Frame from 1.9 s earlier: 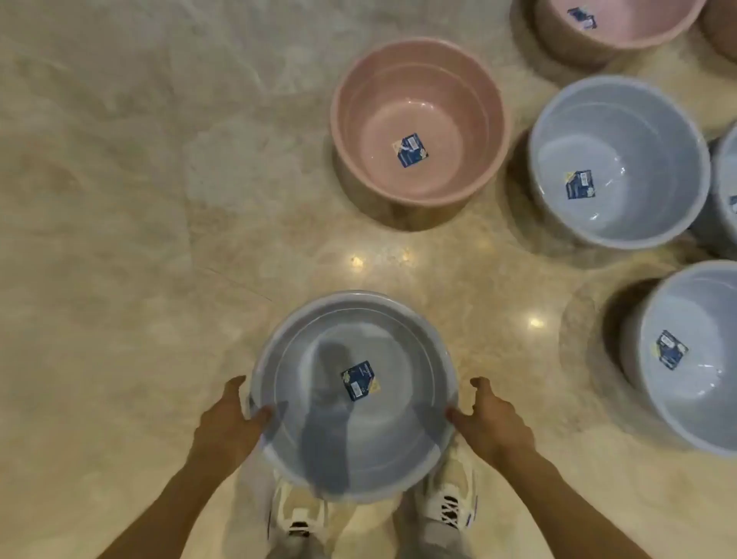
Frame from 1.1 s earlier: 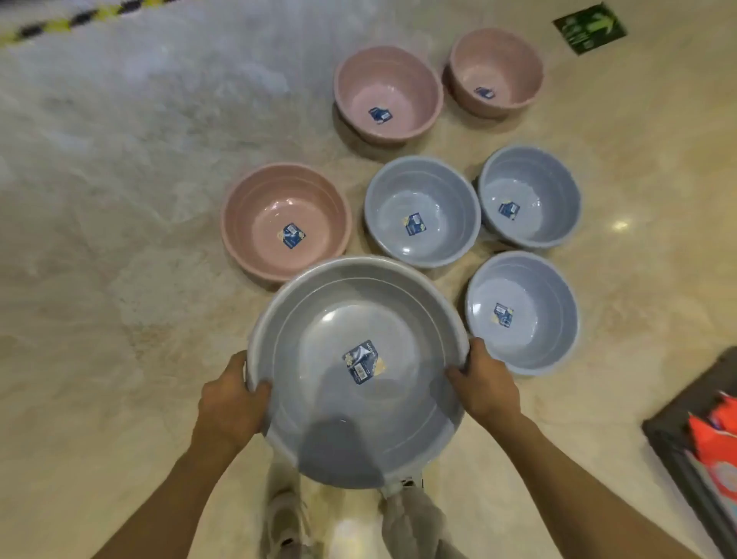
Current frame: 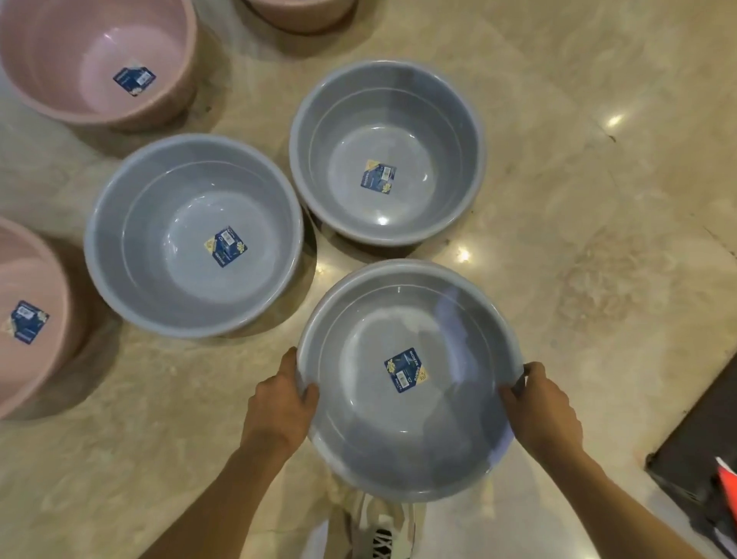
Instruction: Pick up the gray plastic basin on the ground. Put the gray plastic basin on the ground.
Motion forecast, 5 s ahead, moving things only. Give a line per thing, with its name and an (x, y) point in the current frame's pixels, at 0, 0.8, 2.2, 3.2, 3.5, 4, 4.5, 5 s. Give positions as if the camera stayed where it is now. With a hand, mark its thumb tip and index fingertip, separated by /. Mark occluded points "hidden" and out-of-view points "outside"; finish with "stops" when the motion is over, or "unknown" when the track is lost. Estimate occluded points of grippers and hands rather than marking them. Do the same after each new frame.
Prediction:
gray plastic basin: (409, 379) (360, 335) hidden hidden hidden hidden hidden hidden
gray plastic basin: (193, 235) (193, 235) (407, 396) (401, 381) stops
gray plastic basin: (387, 153) (387, 153) (387, 153) (387, 153) (387, 153) (390, 176) (391, 175) (438, 205)
left hand: (317, 377)/(300, 345) (38, 221)/(24, 226) (290, 351)/(264, 343) (322, 305)/(290, 286) (287, 158)/(253, 152) (321, 114)/(292, 116) (308, 109)/(287, 108) (313, 131)/(281, 138)
right hand: (505, 384)/(519, 385) (276, 254)/(315, 249) (525, 426)/(536, 414) (503, 372)/(528, 368) (512, 237)/(532, 244) (457, 181)/(484, 200) (467, 194)/(483, 206) (590, 245)/(601, 261)

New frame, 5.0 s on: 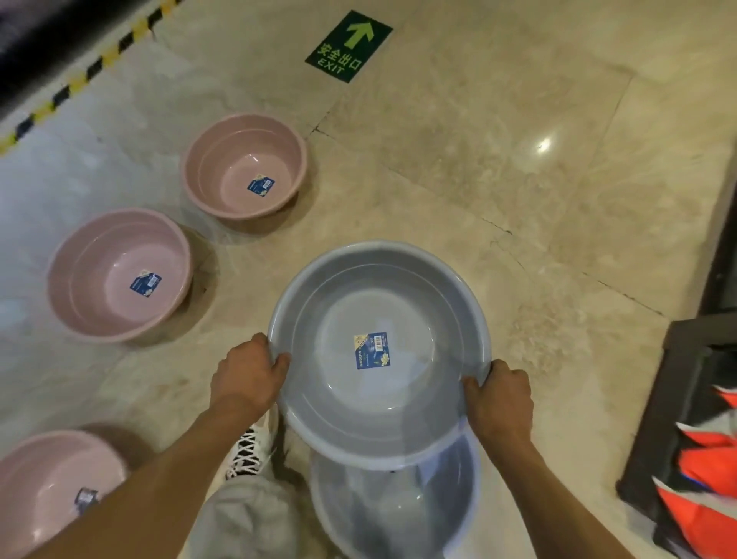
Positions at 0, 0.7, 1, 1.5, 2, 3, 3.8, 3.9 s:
gray plastic basin: (379, 354) (405, 494) (401, 497) (394, 468) (396, 467) outside outside (16, 542)
left hand: (285, 349)/(267, 359) (317, 496)/(304, 503) (313, 500)/(298, 504) (329, 483)/(296, 469) (325, 468)/(312, 459) outside outside outside
right hand: (472, 373)/(485, 378) (493, 526)/(504, 528) (488, 522)/(504, 517) (463, 496)/(490, 483) (459, 478)/(472, 464) (91, 537)/(111, 497) (49, 462)/(58, 449) (64, 452)/(71, 443)

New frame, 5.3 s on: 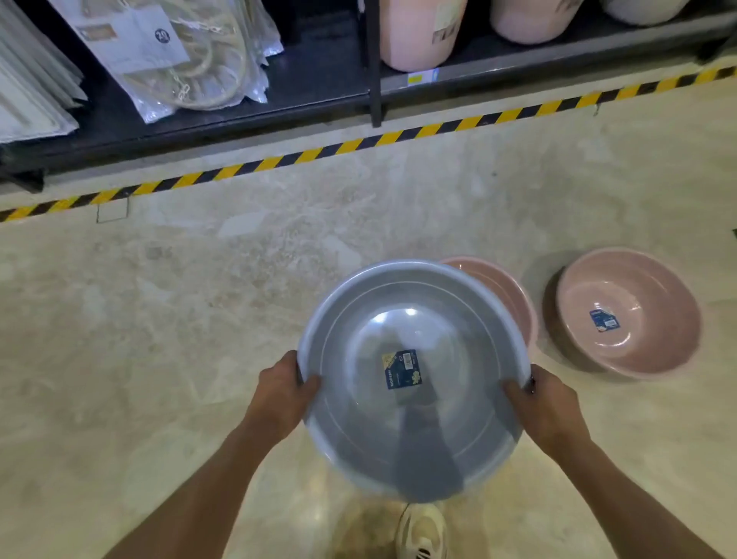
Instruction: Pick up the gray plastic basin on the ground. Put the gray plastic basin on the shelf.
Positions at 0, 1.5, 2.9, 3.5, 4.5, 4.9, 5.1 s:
gray plastic basin: (413, 379) (465, 323) (656, 301) (637, 308) outside hidden hidden
left hand: (315, 373)/(307, 368) (422, 318)/(403, 315) (586, 280)/(580, 273) (598, 292)/(569, 288) outside unknown
right hand: (508, 380)/(515, 390) (531, 340)/(537, 334) (736, 333)/outside (692, 343)/(696, 342) outside unknown

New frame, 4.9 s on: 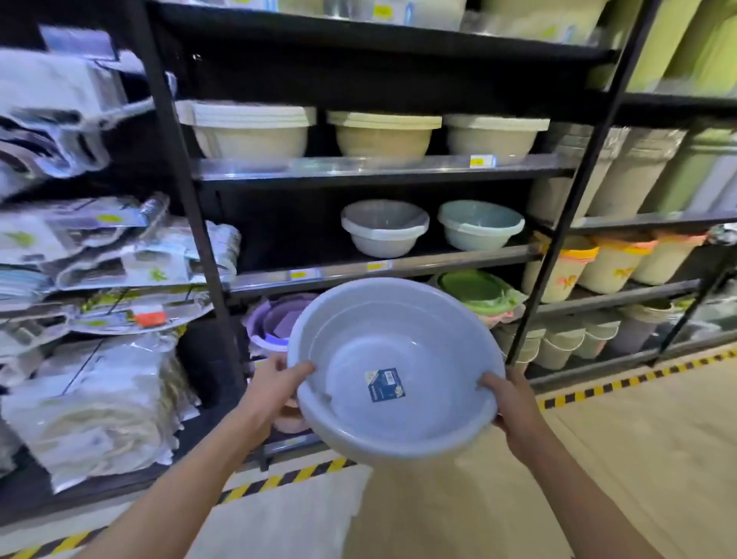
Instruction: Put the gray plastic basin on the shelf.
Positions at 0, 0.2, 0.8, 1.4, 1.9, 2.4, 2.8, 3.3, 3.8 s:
gray plastic basin: (396, 368) (383, 331) (353, 293) (315, 244) (311, 232) (300, 242) (298, 241) (298, 234) (297, 232)
left hand: (314, 368)/(305, 366) (295, 332)/(281, 334) (279, 290)/(268, 299) (264, 241)/(255, 255) (268, 220)/(265, 231) (256, 232)/(254, 240) (257, 233)/(256, 246) (270, 237)/(260, 243) (270, 233)/(264, 244)
right hand: (477, 380)/(482, 371) (469, 330)/(474, 320) (420, 281)/(424, 283) (364, 234)/(369, 240) (350, 217)/(354, 225) (338, 224)/(344, 226) (333, 225)/(340, 229) (331, 230)/(333, 240) (328, 228)/(329, 239)

